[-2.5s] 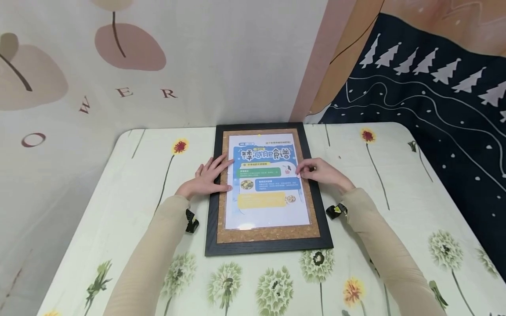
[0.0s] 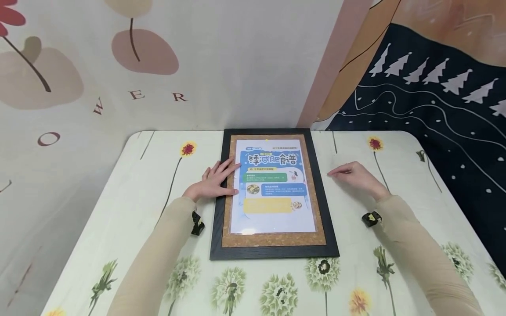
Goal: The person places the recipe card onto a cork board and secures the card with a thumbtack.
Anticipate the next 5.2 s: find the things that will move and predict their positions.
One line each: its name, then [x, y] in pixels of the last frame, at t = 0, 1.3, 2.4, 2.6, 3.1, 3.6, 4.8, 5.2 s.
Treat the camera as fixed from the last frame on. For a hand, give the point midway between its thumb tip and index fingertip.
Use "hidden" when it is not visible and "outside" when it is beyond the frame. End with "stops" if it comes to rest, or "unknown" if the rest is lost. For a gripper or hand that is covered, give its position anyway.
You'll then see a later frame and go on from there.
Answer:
pink thumbtack: hidden hidden hidden hidden [328, 167] [309, 185] [281, 218] [276, 220]
right hand: [326, 174] [340, 163] [340, 162] [336, 160] [320, 166] [302, 184] [271, 220] [268, 224]

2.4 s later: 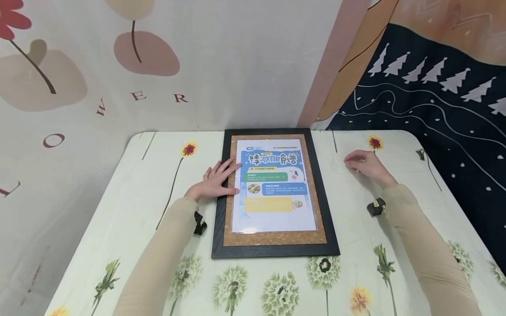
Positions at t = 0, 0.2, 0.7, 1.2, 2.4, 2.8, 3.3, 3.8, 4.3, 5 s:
pink thumbtack: hidden hidden [328, 166] [310, 184] [282, 217] [277, 219] stops
right hand: [340, 161] [337, 159] [320, 165] [303, 183] [272, 219] [269, 223] stops

